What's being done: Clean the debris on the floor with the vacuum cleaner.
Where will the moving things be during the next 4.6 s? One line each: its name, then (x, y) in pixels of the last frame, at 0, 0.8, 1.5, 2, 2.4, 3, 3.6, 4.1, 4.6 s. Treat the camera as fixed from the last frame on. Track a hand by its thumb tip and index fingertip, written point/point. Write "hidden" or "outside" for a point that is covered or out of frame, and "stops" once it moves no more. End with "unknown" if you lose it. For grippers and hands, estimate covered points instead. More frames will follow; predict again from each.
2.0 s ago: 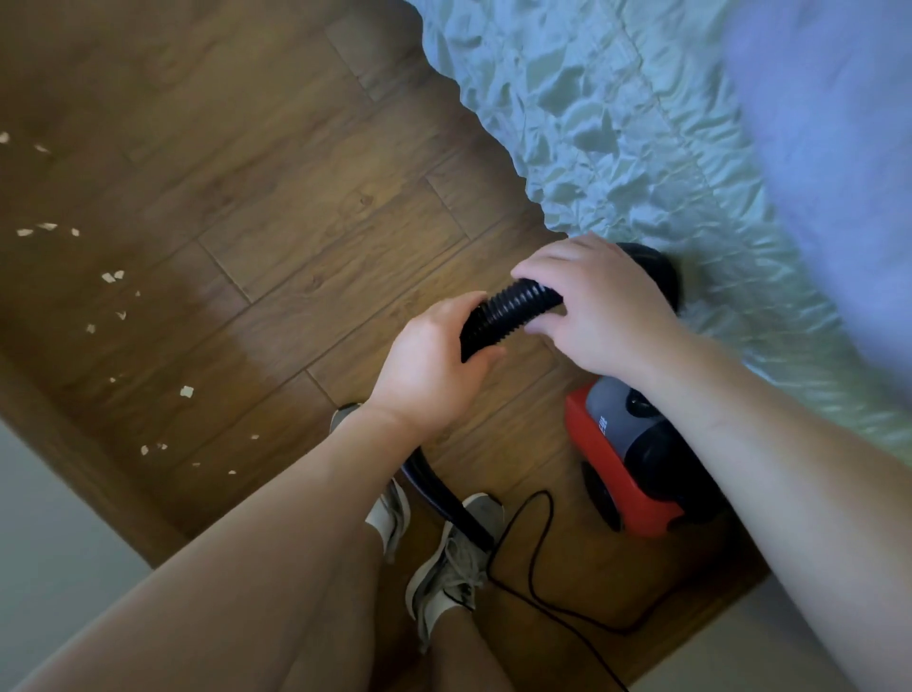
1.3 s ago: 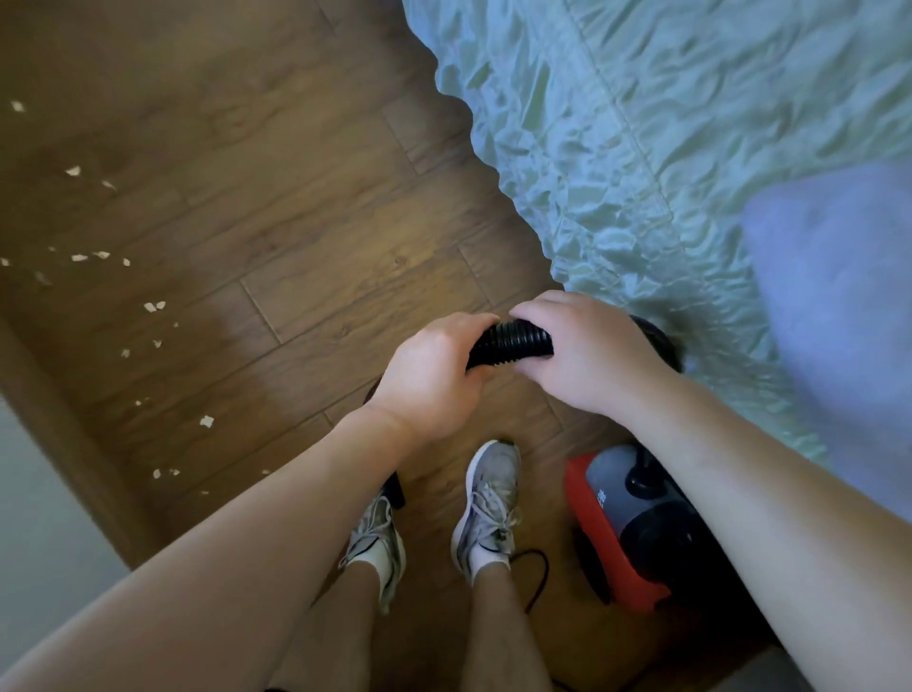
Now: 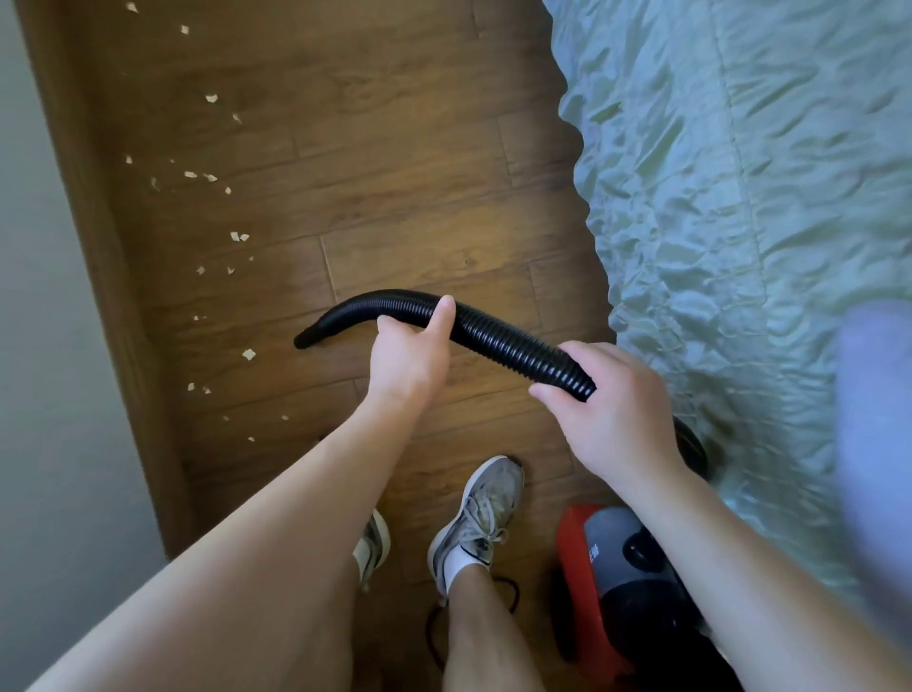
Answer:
black ribbed vacuum hose with nozzle: (492, 338) (428, 383) (366, 350) (330, 379) (325, 404) (357, 443) (410, 598) outside outside
left hand: (440, 296)/(416, 328) (361, 279)/(347, 294) (341, 290)/(317, 282) (295, 286)/(292, 287) (304, 305)/(292, 275) (367, 336)/(359, 286) (467, 443)/(474, 383) (499, 549)/(500, 491) (498, 572)/(500, 515)
right hand: (535, 385)/(552, 368) (505, 451)/(511, 422) (354, 371)/(373, 371) (338, 434)/(347, 388) (333, 457)/(347, 406) (362, 487)/(391, 434) (525, 567)/(566, 523) (625, 684)/(667, 659) outside/(642, 691)

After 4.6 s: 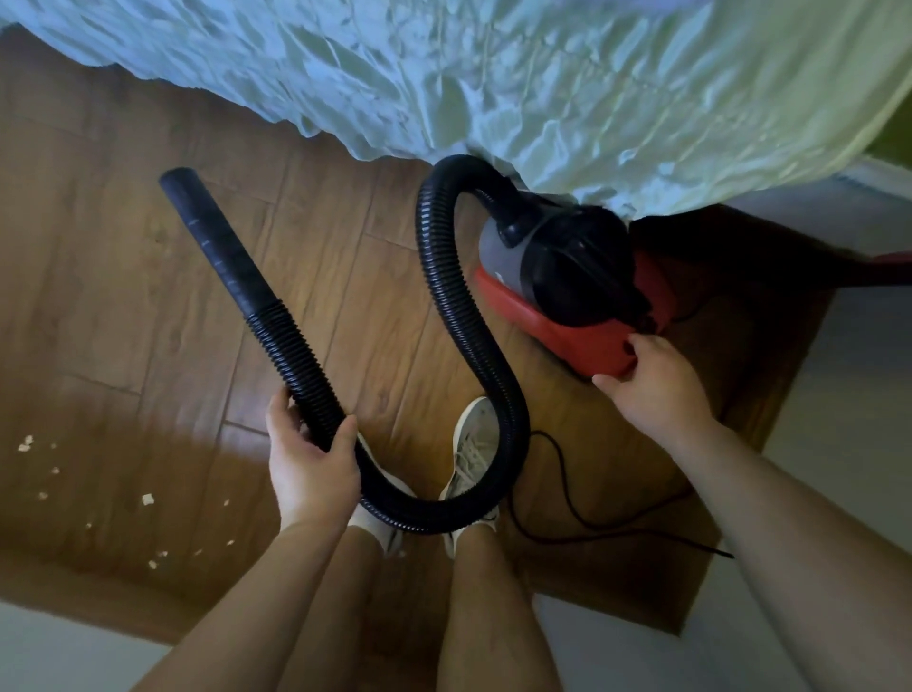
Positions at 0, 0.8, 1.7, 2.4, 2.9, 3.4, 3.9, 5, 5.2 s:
black ribbed vacuum hose with nozzle: (456, 512) (483, 496) (479, 492) (436, 526) (352, 558) (235, 560) (123, 524) (156, 507) (183, 500)
left hand: (348, 415)/(290, 376) (374, 407)/(317, 374) (361, 413)/(305, 384) (322, 416)/(262, 380) (247, 420)/(185, 382) (160, 415)/(94, 387) (74, 430)/(29, 405) (66, 483)/(78, 486) (103, 491)/(116, 492)
right hand: (592, 374)/(631, 335) (583, 376)/(627, 341) (573, 377)/(621, 334) (529, 380)/(583, 316) (405, 355)/(451, 272) (104, 313)/(145, 226) outside/(5, 315) (29, 489)/(43, 473) (77, 502)/(87, 492)

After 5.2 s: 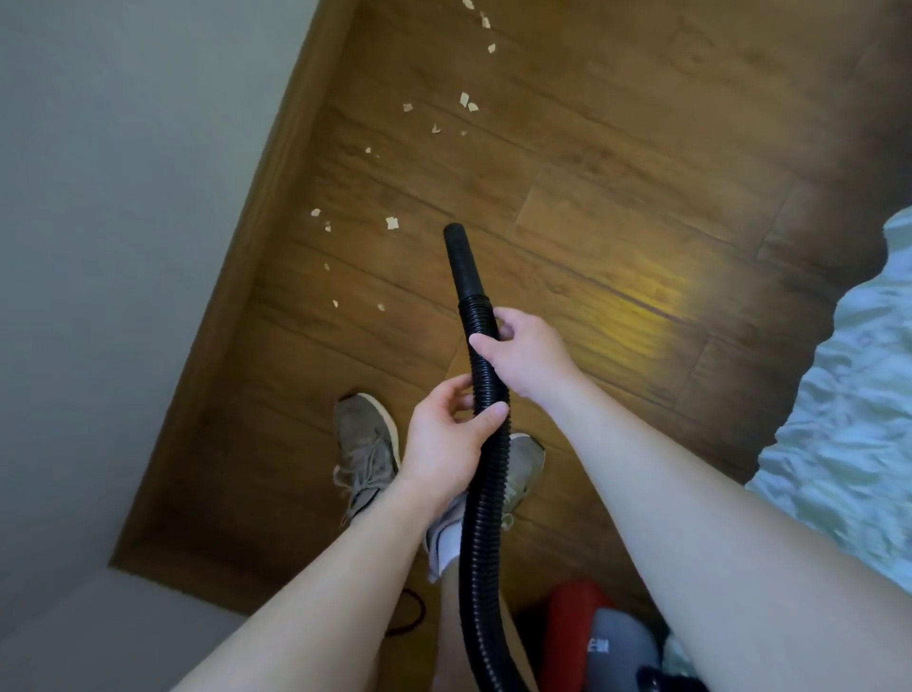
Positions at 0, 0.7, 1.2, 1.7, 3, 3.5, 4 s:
black ribbed vacuum hose with nozzle: (486, 485) (429, 497) (416, 490) (390, 464) (393, 363) (426, 392) (426, 319)
left hand: (502, 403)/(481, 372) (418, 429)/(409, 409) (395, 424)/(386, 409) (370, 405)/(363, 387) (380, 302)/(369, 283) (421, 324)/(408, 301) (418, 249)/(397, 233)
right hand: (475, 333)/(475, 321) (394, 372)/(412, 350) (372, 374)/(390, 360) (345, 354)/(361, 344) (364, 269)/(372, 280) (407, 283)/(414, 295) (399, 226)/(404, 234)

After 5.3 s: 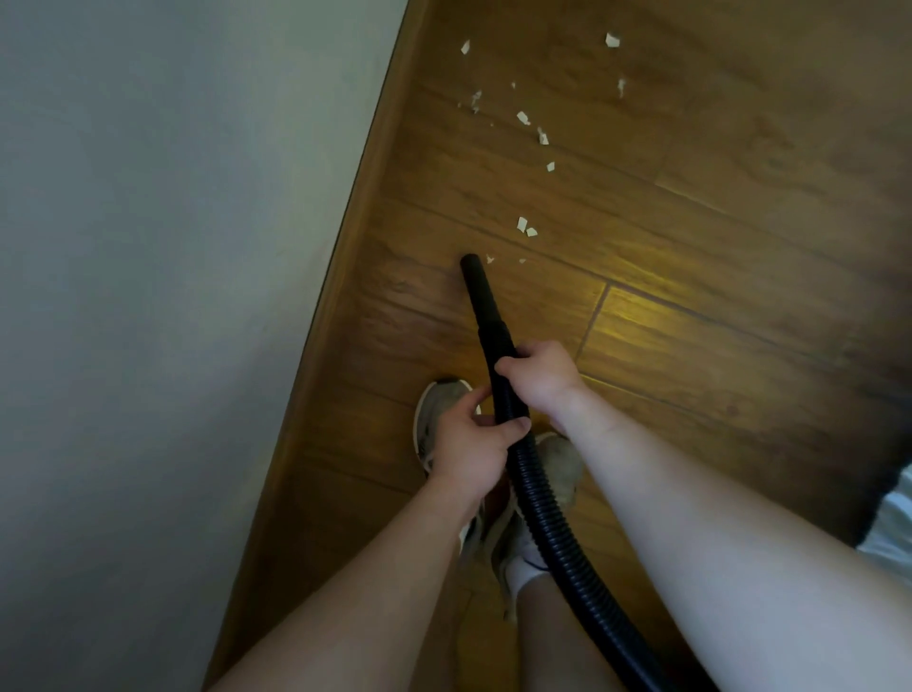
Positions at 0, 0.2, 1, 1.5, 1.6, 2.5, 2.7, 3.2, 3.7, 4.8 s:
black ribbed vacuum hose with nozzle: (532, 485) (544, 486) (610, 487) (623, 447) (616, 438) (644, 374) (649, 356) (661, 307) (670, 263) (623, 248)
left hand: (528, 421)/(505, 384) (541, 422)/(521, 387) (615, 413)/(575, 377) (625, 370)/(581, 336) (620, 364)/(576, 330) (648, 300)/(613, 263) (648, 284)/(609, 250) (654, 238)/(610, 203) (662, 187)/(612, 160) (599, 172)/(551, 151)
right hand: (500, 362)/(501, 365) (512, 362)/(511, 365) (581, 350)/(578, 349) (586, 315)/(578, 316) (580, 309)/(572, 310) (609, 251)/(598, 256) (601, 234)/(590, 242) (594, 190)/(591, 199) (597, 145)/(594, 165) (537, 124)/(542, 143)

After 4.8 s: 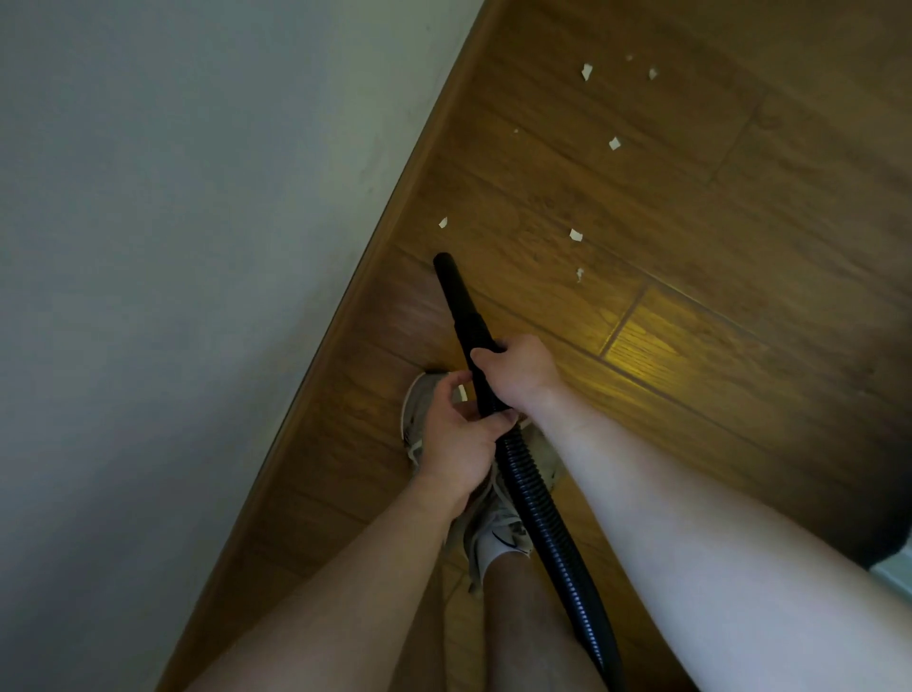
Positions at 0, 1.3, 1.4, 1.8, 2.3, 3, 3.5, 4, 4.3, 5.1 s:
black ribbed vacuum hose with nozzle: (526, 485) (577, 505) (586, 514) (615, 524) (639, 516) (626, 449) (670, 378) (698, 348) (694, 333) (673, 299)
left hand: (514, 415)/(483, 377) (591, 415)/(566, 370) (603, 424)/(577, 380) (646, 441)/(618, 395) (668, 439)/(628, 395) (643, 377)/(609, 335) (685, 298)/(659, 262) (713, 265)/(678, 233) (700, 254)/(663, 222) (663, 225)/(627, 192)
right hand: (476, 347)/(479, 362) (565, 342)/(561, 357) (576, 352)/(570, 363) (615, 366)/(606, 380) (627, 368)/(619, 380) (616, 306)/(610, 324) (644, 231)/(640, 257) (665, 203)/(660, 231) (641, 197)/(644, 223) (609, 166)/(607, 192)

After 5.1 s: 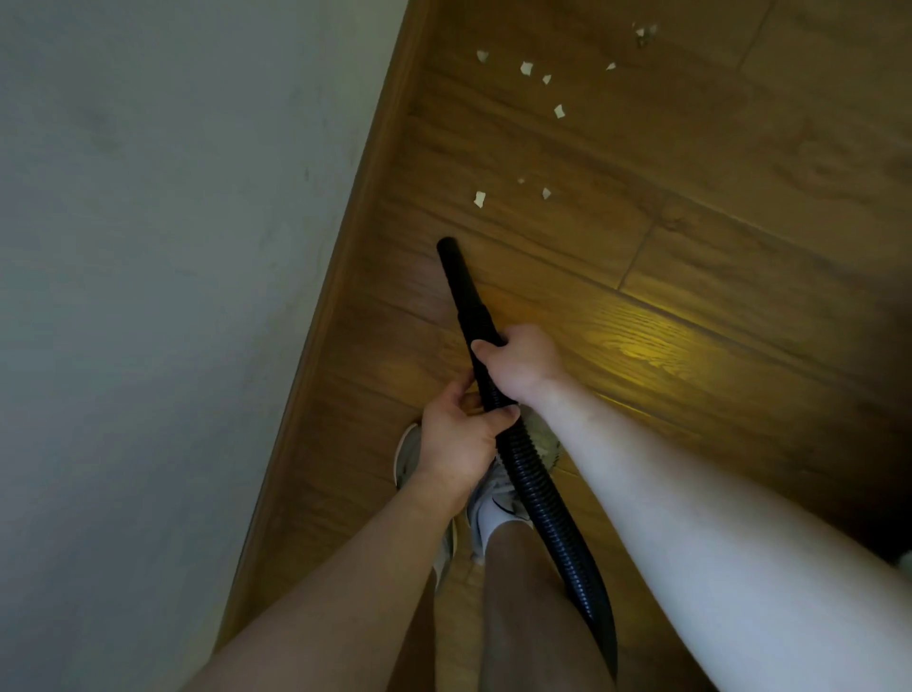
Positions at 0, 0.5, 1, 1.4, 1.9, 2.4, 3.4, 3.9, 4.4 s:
black ribbed vacuum hose with nozzle: (530, 478) (556, 438) (564, 436) (605, 404) (639, 330) (635, 270) (631, 239) (682, 256) (683, 226)
left hand: (514, 411)/(491, 366) (557, 370)/(528, 323) (578, 372)/(558, 321) (613, 330)/(614, 280) (643, 247)/(635, 199) (632, 189)/(625, 143) (627, 161)/(624, 98) (710, 167)/(702, 113) (711, 138)/(669, 109)
right hand: (476, 338)/(482, 354) (524, 294)/(525, 314) (556, 291)/(557, 312) (580, 250)/(584, 278) (599, 174)/(602, 206) (581, 123)/(590, 156) (581, 100)/(586, 133) (661, 106)/(652, 141) (671, 74)/(669, 109)

